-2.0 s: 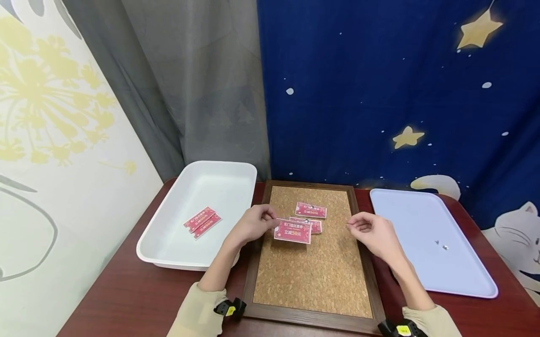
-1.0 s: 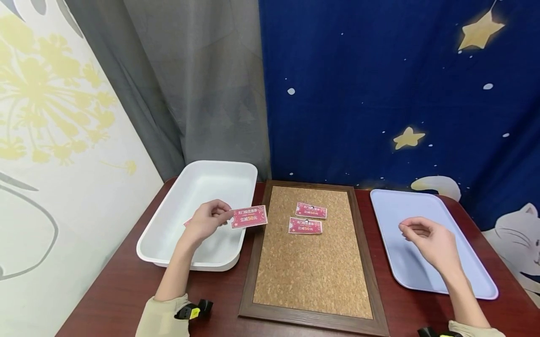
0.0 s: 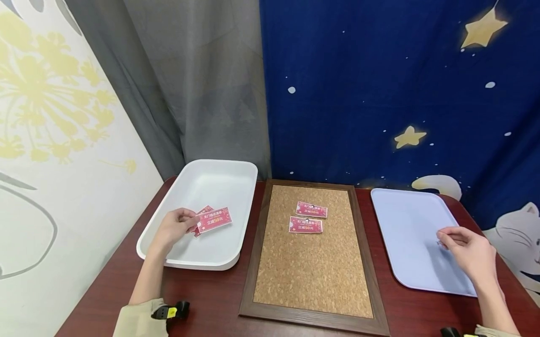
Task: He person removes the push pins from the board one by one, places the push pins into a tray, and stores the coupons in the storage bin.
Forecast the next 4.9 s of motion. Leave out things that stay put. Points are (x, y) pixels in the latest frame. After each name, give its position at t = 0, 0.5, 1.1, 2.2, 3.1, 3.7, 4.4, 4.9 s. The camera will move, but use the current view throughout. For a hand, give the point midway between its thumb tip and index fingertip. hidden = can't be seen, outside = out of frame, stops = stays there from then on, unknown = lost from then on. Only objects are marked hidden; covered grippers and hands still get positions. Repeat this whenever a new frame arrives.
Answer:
silver push pin: (438, 234) (440, 244) (438, 246) hidden hidden (439, 248) stops
left hand: (192, 219) (189, 225) (186, 228) (186, 217) (216, 208) (245, 209) (274, 211) (282, 213)
right hand: (437, 235) (441, 245) (439, 247) (440, 239) (412, 225) (383, 218) (351, 215) (327, 217)

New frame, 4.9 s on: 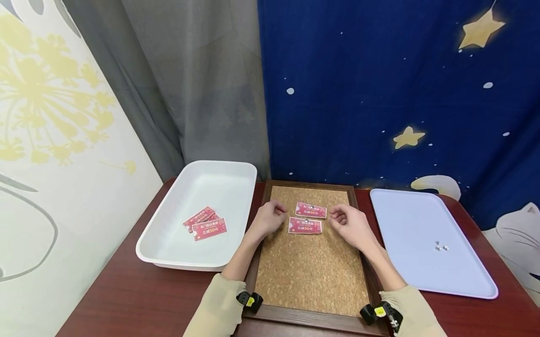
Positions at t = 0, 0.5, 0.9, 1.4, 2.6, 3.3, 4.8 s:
pink coupon: (305, 226) (305, 226) (305, 226) (302, 226) (301, 226) (304, 227) (270, 210)
silver push pin: (305, 221) (305, 221) (305, 221) (306, 221) (305, 221) (309, 221) (363, 216)
left hand: (282, 214) (284, 219) (285, 221) (284, 222) (284, 222) (284, 222) (247, 209)
right hand: (326, 217) (308, 222) (305, 223) (304, 221) (304, 223) (308, 222) (361, 216)

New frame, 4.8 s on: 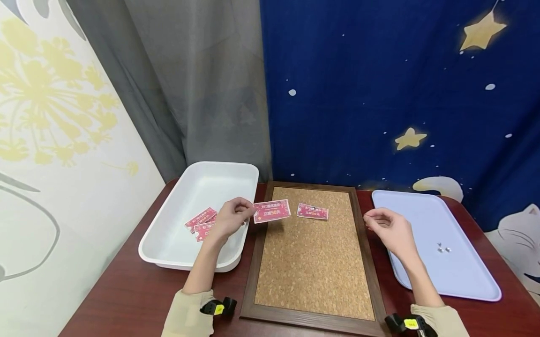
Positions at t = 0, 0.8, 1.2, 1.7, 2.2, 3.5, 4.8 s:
pink coupon: (272, 211) (237, 218) (226, 223) (219, 228) (219, 233) stops
silver push pin: (364, 217) (401, 223) (418, 227) (434, 236) (429, 244) stops
left hand: (249, 210) (214, 218) (204, 224) (198, 227) (197, 232) (197, 226) (247, 213)
right hand: (362, 217) (398, 223) (416, 227) (433, 236) (430, 244) (433, 239) (384, 222)

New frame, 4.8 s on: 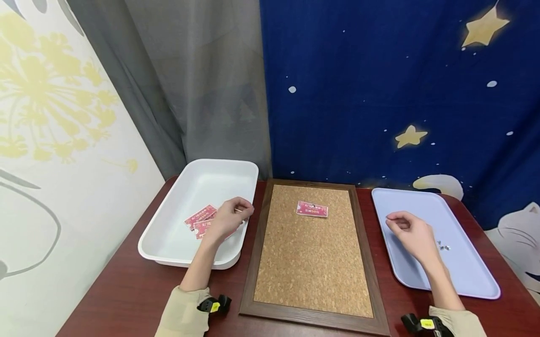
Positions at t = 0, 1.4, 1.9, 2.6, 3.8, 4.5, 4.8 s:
silver push pin: (312, 206) (312, 206) (312, 206) (313, 205) (312, 205) (321, 205) (330, 206)
left hand: (246, 211) (288, 210) stops
right hand: (384, 220) (327, 211) (314, 211) (312, 207) (310, 207) (322, 207) (328, 205)

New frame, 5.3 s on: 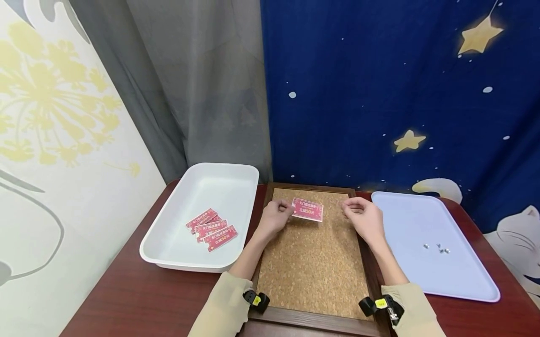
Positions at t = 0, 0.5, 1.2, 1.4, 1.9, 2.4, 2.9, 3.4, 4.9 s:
pink coupon: (307, 210) (293, 203) (254, 203) (246, 207) (233, 220) (220, 222) (218, 229) stops
silver push pin: (343, 205) (360, 208) (385, 214) (392, 216) (411, 225) (425, 237) (416, 243) (413, 248) (415, 250)
left hand: (287, 210) (272, 203) (233, 206) (225, 211) (211, 221) (201, 228) (198, 233) (197, 236) (193, 225)
right hand: (339, 205) (357, 207) (383, 213) (390, 215) (411, 224) (424, 236) (416, 243) (413, 249) (418, 244)

